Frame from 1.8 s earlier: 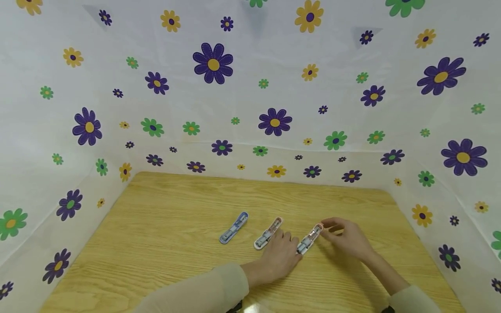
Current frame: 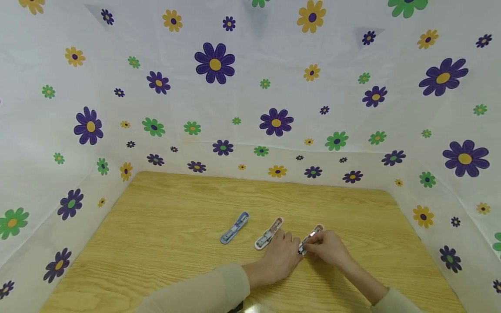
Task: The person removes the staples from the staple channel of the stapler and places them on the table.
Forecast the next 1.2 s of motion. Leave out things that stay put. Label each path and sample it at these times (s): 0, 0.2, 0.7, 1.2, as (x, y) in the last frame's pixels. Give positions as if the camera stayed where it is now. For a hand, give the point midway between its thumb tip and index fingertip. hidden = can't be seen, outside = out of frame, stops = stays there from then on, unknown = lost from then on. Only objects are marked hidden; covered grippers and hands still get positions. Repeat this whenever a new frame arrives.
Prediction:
small silver staples: hidden hidden (306, 246) (312, 263)
right hand: (305, 245) (305, 244) (308, 241) (315, 256)

